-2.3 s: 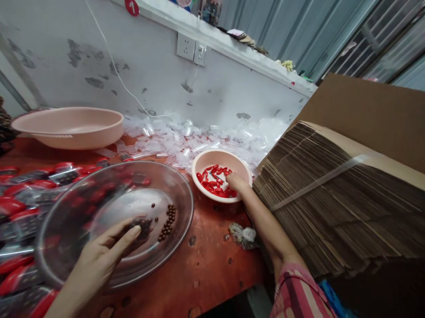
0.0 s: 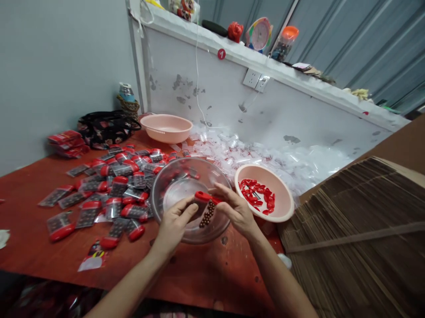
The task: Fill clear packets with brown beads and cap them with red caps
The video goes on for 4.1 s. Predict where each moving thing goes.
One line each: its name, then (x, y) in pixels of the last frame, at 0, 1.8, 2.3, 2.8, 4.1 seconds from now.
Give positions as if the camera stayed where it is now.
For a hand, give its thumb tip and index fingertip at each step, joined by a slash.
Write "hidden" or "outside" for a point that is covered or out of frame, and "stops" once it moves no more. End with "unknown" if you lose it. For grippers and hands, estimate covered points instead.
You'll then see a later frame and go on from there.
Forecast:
large clear plastic bowl: (193, 199) (193, 199) (184, 199) hidden (188, 202)
clear bead packet: hidden hidden hidden (219, 165) (187, 216)
left hand: (197, 205)/(200, 194) (168, 190)/(146, 174) (161, 193)/(142, 178) unknown
right hand: (217, 205)/(214, 186) (240, 173)/(237, 171) (223, 170)/(225, 167) (219, 170)/(216, 162) (191, 230)/(180, 216)

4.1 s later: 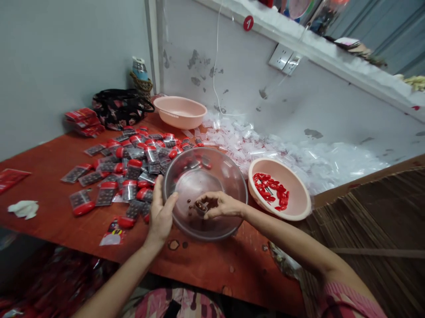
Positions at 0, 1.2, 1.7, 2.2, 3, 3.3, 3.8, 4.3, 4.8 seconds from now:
clear bead packet: (203, 207) (218, 199) (219, 197) (219, 198) (218, 192) (227, 196) (222, 198) (215, 202) (213, 206)
red cap: hidden hidden hidden hidden hidden (270, 188) (231, 187) (220, 192) (213, 198)
left hand: (176, 193)/(161, 174) (217, 202)/(218, 194) (220, 201)/(219, 194) (223, 200)/(217, 193) (219, 193)/(216, 186) (228, 196)/(226, 190) (223, 201)/(226, 191) (215, 204)/(220, 196) (212, 209)/(220, 204)
right hand: (207, 221)/(195, 205) (225, 207)/(222, 198) (226, 207)/(225, 198) (232, 207)/(231, 200) (276, 195)/(275, 195) (272, 187)/(266, 180) (233, 202)/(231, 189) (225, 203)/(220, 195) (220, 212)/(216, 202)

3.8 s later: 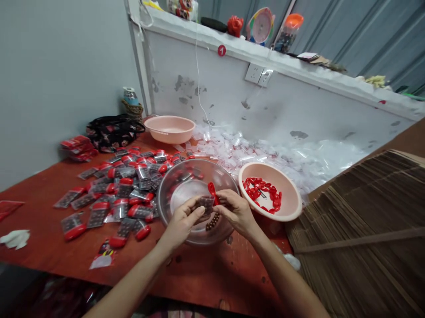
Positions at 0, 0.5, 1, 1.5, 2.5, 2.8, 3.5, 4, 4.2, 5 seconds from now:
clear bead packet: (205, 205) (197, 210) (196, 214) (198, 216) (195, 206) (195, 204) hidden hidden hidden hidden
red cap: (213, 193) (201, 199) (196, 206) (200, 205) (197, 195) (194, 193) hidden hidden hidden hidden
clear bead packet: hidden hidden hidden hidden hidden hidden hidden hidden (225, 151) (212, 214)
left hand: (205, 208)/(210, 199) (197, 212)/(204, 203) (195, 217)/(204, 211) (196, 218)/(204, 210) (195, 205)/(198, 197) (194, 204)/(195, 196) unknown
right hand: (216, 208)/(213, 195) (205, 210)/(201, 202) (202, 219)/(199, 210) (205, 227)/(187, 186) (192, 215)/(197, 187) (189, 217)/(194, 186) (236, 166)/(234, 164) (226, 161)/(225, 162) (225, 158)/(222, 152) (213, 211)/(215, 211)

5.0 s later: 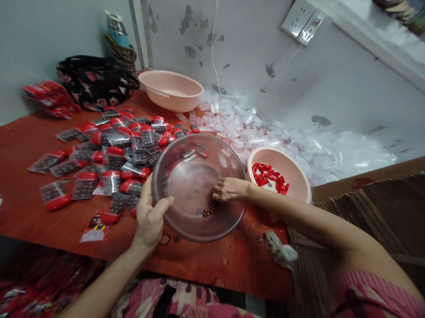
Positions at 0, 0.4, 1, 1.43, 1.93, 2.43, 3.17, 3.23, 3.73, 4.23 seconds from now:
large clear plastic bowl: (200, 186) (203, 187) (207, 190) (201, 189) (197, 187) stops
clear bead packet: (215, 198) (211, 207) (186, 209) (175, 198) (196, 180) (198, 186) (198, 183) (199, 184) (204, 192) (201, 190)
left hand: (173, 194)/(159, 170) (180, 198)/(161, 171) (188, 205)/(163, 178) (161, 193)/(151, 173) (177, 183)/(174, 157) (197, 188)/(205, 178) (203, 186)/(198, 176) (203, 186)/(198, 177) (212, 193)/(204, 183) (203, 192)/(202, 182)
right hand: (217, 196)/(218, 196) (215, 204)/(214, 203) (190, 213)/(184, 213) (176, 215)/(165, 198) (200, 188)/(194, 173) (217, 180)/(204, 173) (245, 180)/(240, 175) (259, 175)/(254, 171) (264, 172)/(265, 173) (264, 167)/(263, 166)

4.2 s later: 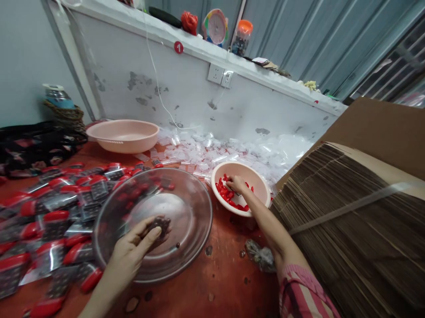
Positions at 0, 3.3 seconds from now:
left hand: (160, 227)/(162, 217) outside
right hand: (227, 181)/(226, 181) outside

